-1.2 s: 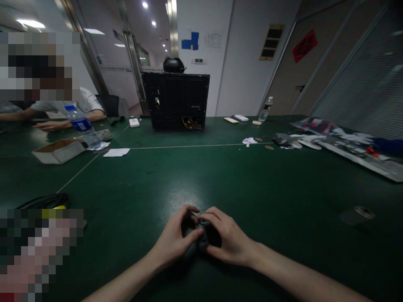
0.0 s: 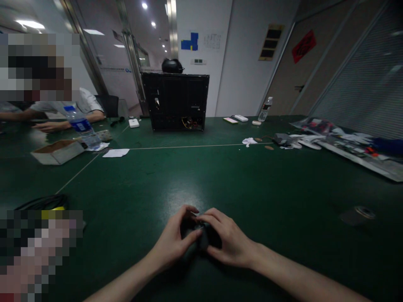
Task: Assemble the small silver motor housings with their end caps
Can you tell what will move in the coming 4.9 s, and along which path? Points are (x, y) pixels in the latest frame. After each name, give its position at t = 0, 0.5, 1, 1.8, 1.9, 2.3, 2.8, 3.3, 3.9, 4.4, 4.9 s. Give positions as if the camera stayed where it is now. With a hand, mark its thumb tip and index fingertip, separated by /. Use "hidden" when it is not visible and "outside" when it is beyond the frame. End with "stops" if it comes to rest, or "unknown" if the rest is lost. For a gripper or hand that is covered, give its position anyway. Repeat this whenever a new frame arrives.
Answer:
small silver gear housing: (203, 237) (203, 237) (204, 237) (203, 231) (204, 230) (204, 231) (204, 230) (202, 232) (198, 224) (198, 232) (197, 222)
left hand: (200, 231)/(199, 215) (199, 229)/(200, 216) (199, 229)/(198, 214) (199, 226)/(199, 216) (198, 226)/(199, 217) (199, 227)/(201, 224) (199, 226)/(202, 224) (198, 229)/(197, 216) (200, 230)/(198, 222) (202, 238)/(202, 233) (198, 229)/(199, 219)
right hand: (209, 246)/(195, 221) (208, 246)/(196, 221) (208, 245)/(196, 220) (202, 246)/(199, 219) (201, 245)/(199, 220) (201, 245)/(200, 224) (200, 243)/(201, 225) (205, 241)/(197, 218) (213, 238)/(196, 221) (206, 234)/(201, 233) (211, 217)/(208, 217)

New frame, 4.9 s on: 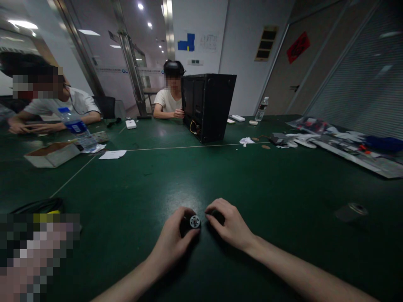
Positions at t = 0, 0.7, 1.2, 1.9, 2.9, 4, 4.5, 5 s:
small silver gear housing: (195, 222) (194, 223) (258, 172) (310, 189) (312, 193) stops
tiny metal gear: hidden hidden (209, 223) (209, 223) hidden (198, 226) stops
left hand: (196, 229)/(197, 219) (196, 232)/(192, 209) (196, 229)/(192, 209) (198, 233)/(195, 213) (196, 233)/(198, 224) (194, 229)/(198, 231) stops
right hand: (210, 218)/(206, 217) (202, 235)/(192, 214) (254, 179)/(255, 172) (304, 189)/(309, 186) (205, 227)/(203, 228) (199, 222)/(199, 229) (199, 228)/(199, 229) (199, 230)/(199, 228)

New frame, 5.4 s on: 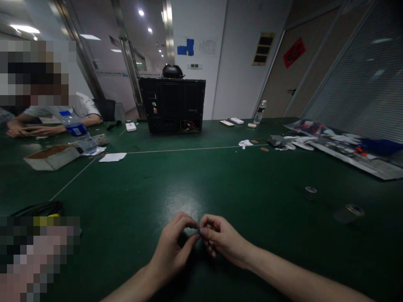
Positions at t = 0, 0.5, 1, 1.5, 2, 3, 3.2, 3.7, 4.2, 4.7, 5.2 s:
right hand: (199, 231)/(201, 233) (199, 231)/(199, 233) (200, 230)/(199, 233) (200, 232)/(198, 231) (200, 238)/(200, 234) (200, 227)/(198, 235) (199, 229)/(198, 237) (200, 230)/(198, 234) (201, 240)/(199, 235) (202, 240)/(201, 232) (200, 236)/(202, 230)

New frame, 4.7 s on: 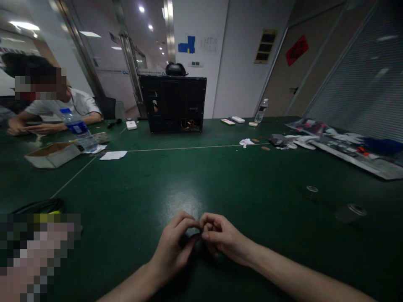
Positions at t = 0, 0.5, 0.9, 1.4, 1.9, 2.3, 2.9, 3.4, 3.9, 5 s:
larger silver cylindrical motor: (351, 213) (351, 213) (351, 213) (351, 213) (351, 213) (351, 213) (356, 215) (260, 186) (209, 226) (207, 232)
left hand: (194, 234)/(201, 232) (194, 234)/(200, 234) (196, 232)/(200, 231) (197, 232)/(200, 230) (197, 233)/(200, 231) (197, 232)/(200, 231) (197, 233)/(201, 232) (197, 233)/(201, 232) (197, 233)/(201, 232) (203, 252)/(208, 218)
right hand: (202, 238)/(202, 230) (201, 234)/(202, 228) (265, 173)/(262, 169) (319, 185)/(317, 183) (315, 186)/(314, 184) (314, 186)/(314, 185) (341, 207)/(341, 206) (261, 193)/(252, 177) (210, 240)/(200, 212) (207, 249)/(200, 214)

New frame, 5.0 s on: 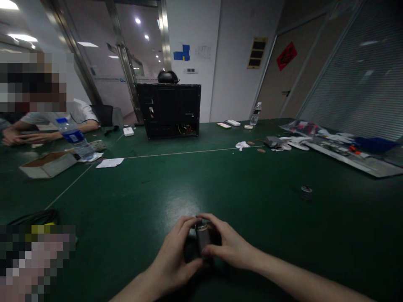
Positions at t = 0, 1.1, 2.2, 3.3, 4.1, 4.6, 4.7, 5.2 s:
left hand: (200, 259)/(204, 224) (201, 254)/(201, 220) (199, 254)/(201, 222) (198, 251)/(200, 222) (198, 252)/(199, 223) (199, 255)/(200, 225) (199, 255)/(201, 225) (199, 251)/(201, 222)

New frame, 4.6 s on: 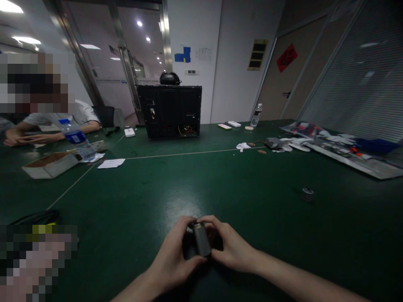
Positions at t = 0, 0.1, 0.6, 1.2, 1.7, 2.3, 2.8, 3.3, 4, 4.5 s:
left hand: (200, 256)/(202, 226) (201, 256)/(202, 226) (201, 253)/(202, 223) (203, 244)/(201, 232) (207, 264)/(201, 233) (203, 258)/(203, 228) (203, 251)/(201, 222) (202, 258)/(200, 225) (205, 263)/(205, 227) (203, 257)/(201, 225)
right hand: (208, 254)/(197, 228) (208, 254)/(198, 227) (206, 258)/(198, 219) (203, 260)/(198, 226) (206, 259)/(198, 224) (205, 265)/(198, 225) (203, 257)/(200, 221) (206, 262)/(199, 224) (207, 268)/(196, 228) (204, 263)/(200, 223)

